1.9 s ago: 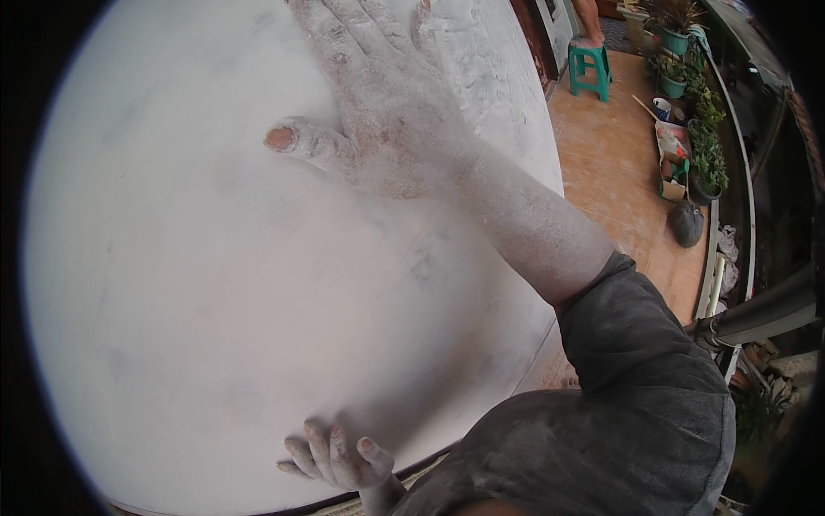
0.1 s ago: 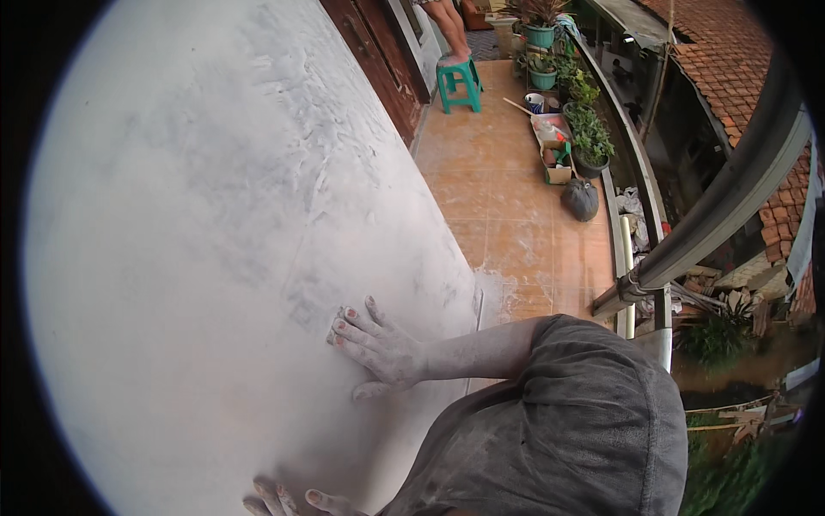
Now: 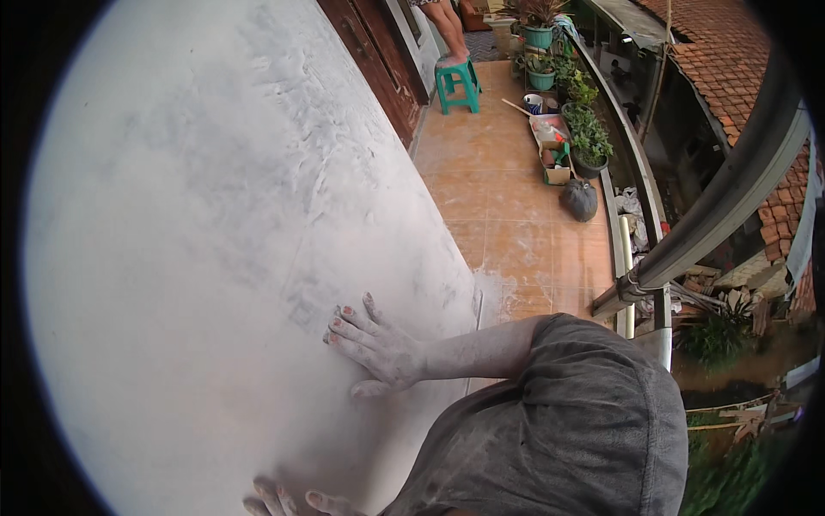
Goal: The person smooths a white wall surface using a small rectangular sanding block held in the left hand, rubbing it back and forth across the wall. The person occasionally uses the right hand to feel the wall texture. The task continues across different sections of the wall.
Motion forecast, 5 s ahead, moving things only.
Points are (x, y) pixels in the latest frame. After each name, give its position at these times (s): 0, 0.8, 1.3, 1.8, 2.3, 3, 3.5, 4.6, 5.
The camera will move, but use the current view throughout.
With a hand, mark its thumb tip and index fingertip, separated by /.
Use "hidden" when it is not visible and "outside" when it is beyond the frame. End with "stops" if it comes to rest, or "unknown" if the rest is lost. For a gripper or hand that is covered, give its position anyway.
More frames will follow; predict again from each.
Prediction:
left hand: (305, 491)/(278, 489) (320, 497)/(288, 488) (324, 504)/(293, 492) (320, 505)/(291, 493) (317, 506)/(287, 493) (314, 505)/(286, 492) stops
right hand: (339, 399)/(310, 319) (222, 308)/(208, 173) (232, 288)/(217, 163) (275, 293)/(273, 178) (299, 279)/(301, 178) (314, 345)/(299, 236) (305, 338)/(291, 231) (350, 373)/(344, 285) (334, 324)/(342, 232)

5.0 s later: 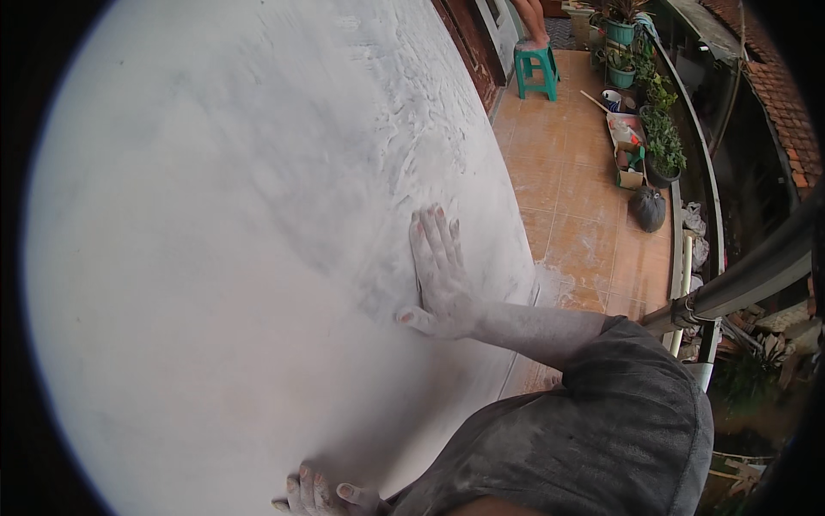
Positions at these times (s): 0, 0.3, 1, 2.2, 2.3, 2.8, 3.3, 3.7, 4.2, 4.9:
small rectangular sanding block: hidden hidden (436, 299) (450, 213) hidden hidden hidden hidden hidden hidden
right hand: (396, 315)/(419, 220) (394, 167)/(435, 90) (416, 329)/(431, 244) (436, 240)/(461, 180) (444, 175)/(469, 129) (469, 161)/(473, 123) (474, 183)/(477, 146) (482, 163)/(484, 132) (487, 174)/(493, 142) (470, 295)/(468, 263)

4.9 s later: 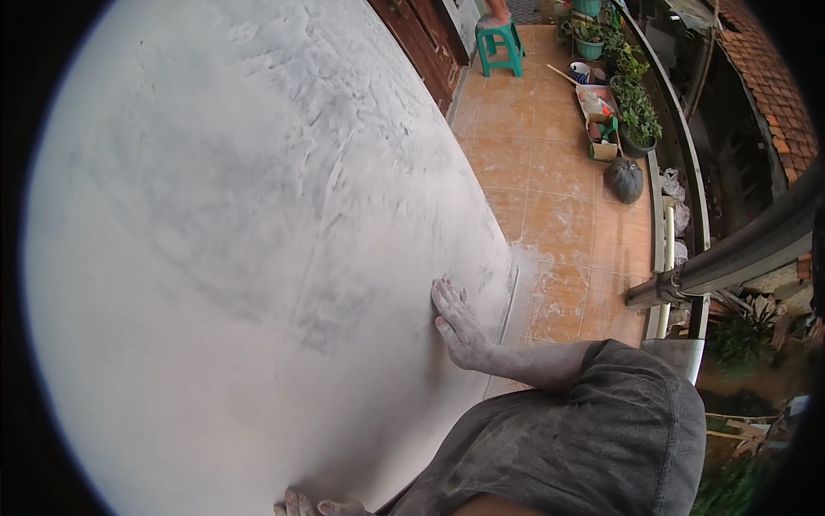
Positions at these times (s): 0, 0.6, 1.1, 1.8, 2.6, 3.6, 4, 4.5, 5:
small rectangular sanding block: hidden hidden hidden hidden hidden hidden hidden (294, 267) (330, 277)
left hand: (317, 505)/(298, 489) (319, 508)/(299, 492) (317, 507)/(297, 492) (318, 506)/(297, 492) (318, 504)/(300, 492) (325, 491)/(306, 476) (387, 350)/(356, 323) (366, 341)/(336, 315) (368, 346)/(337, 326)
right hand: (438, 296)/(432, 262) (447, 204)/(451, 173) (453, 194)/(458, 168) (428, 298)/(422, 259) (394, 218)/(394, 167) (376, 262)/(363, 218) (349, 196)/(337, 142) (374, 305)/(343, 282) (395, 310)/(368, 291)

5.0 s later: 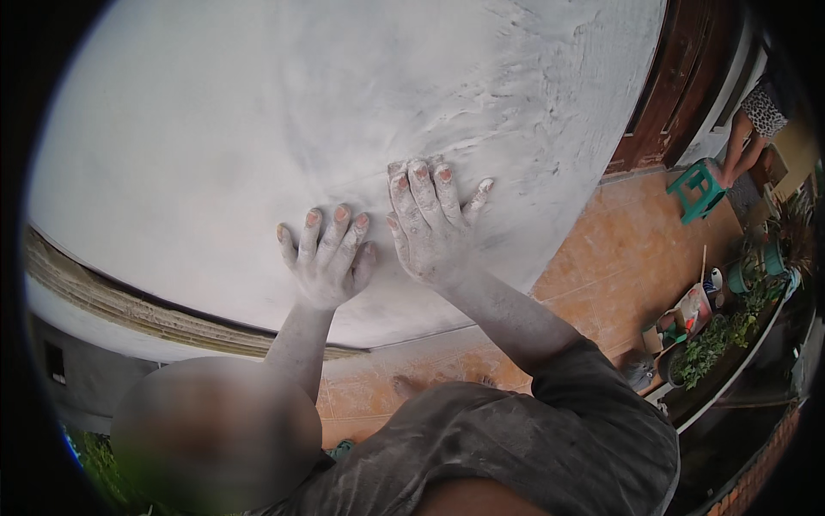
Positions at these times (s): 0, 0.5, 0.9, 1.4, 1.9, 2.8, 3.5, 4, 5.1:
small rectangular sanding block: (402, 173) (443, 189) (449, 132) (442, 167) (447, 201) hidden hidden hidden hidden
left hand: (365, 242)/(363, 210) (373, 244)/(370, 215) (374, 245)/(374, 218) (375, 244)/(374, 218) (374, 243)/(375, 218) (374, 251)/(376, 227) (371, 250)/(368, 224) (368, 251)/(364, 226) (362, 253)/(349, 227)
right hand: (410, 243)/(410, 213) (434, 245)/(430, 219) (439, 222)/(452, 183) (443, 244)/(444, 214) (433, 253)/(438, 219) (477, 243)/(493, 209) (520, 226)/(545, 191) (552, 211)/(573, 177) (563, 216)/(584, 186)

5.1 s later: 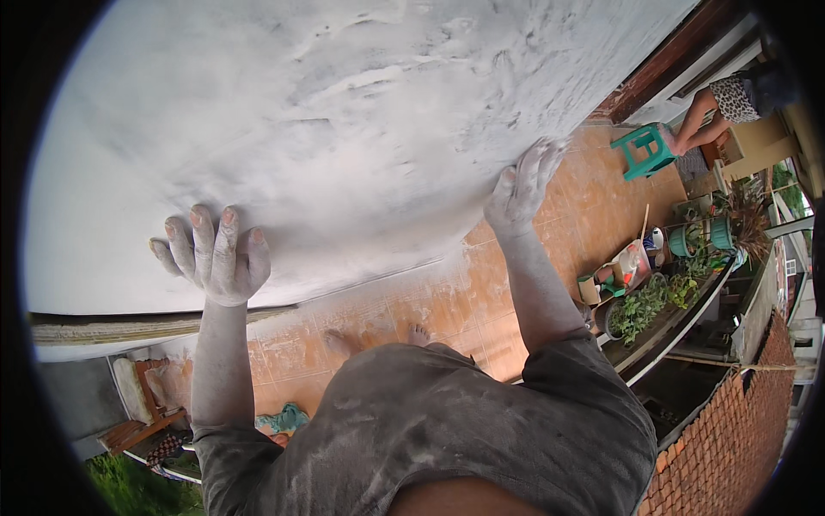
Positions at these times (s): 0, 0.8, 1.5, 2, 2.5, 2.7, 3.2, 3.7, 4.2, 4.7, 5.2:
small rectangular sanding block: hidden hidden hidden hidden hidden hidden (607, 12) (473, 14) (398, 1) (454, 234) (465, 289)
left hand: (254, 227)/(230, 201) (252, 233)/(230, 204) (252, 229)/(228, 205) (252, 229)/(227, 203) (254, 226)/(236, 197) (253, 225)/(236, 197) (256, 225)/(243, 195) (261, 226)/(243, 196) (264, 224)/(249, 194) (314, 495)/(325, 487) outside
right hand: (508, 171)/(539, 138) (552, 135)/(585, 107) (489, 193)/(495, 165) (500, 186)/(519, 158) (528, 149)/(555, 113) (603, 57)/(637, 22) (555, 66)/(607, 22) (430, 107)/(464, 38) (376, 114)/(370, 59) (505, 329)/(505, 328) (462, 293)/(459, 288)

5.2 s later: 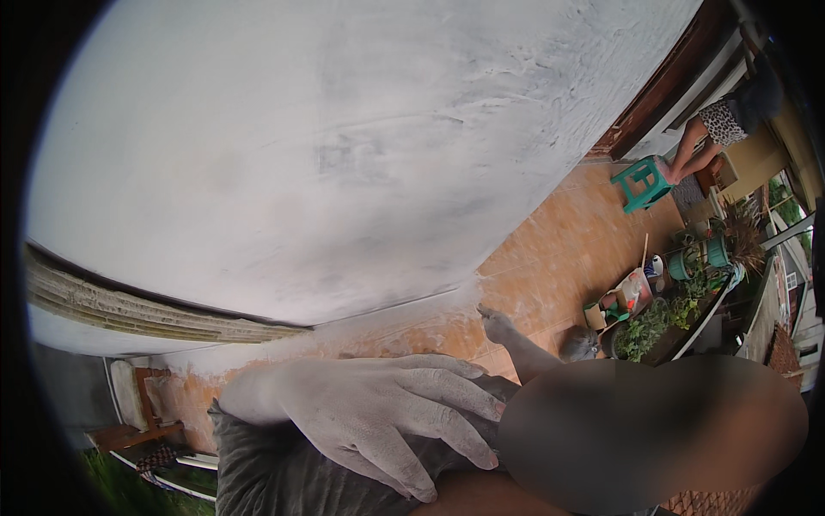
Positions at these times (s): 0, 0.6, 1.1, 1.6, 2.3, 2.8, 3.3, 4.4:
small rectangular sanding block: (483, 311) (483, 313) (483, 315) (476, 304) (390, 315) (324, 282) (280, 325) (366, 307)
left hand: (405, 491)/(406, 484) outside outside (451, 431)/(454, 391) (402, 352)/(399, 294) (295, 287)/(316, 258) (267, 333)/(267, 309) (372, 321)/(365, 320)
right hand: (481, 314)/(477, 310) (496, 325)/(491, 322) (481, 320)/(473, 314) (478, 304)/(472, 299) (386, 286)/(377, 272) (373, 292)/(376, 254) (347, 339)/(332, 303) (397, 313)/(384, 295)

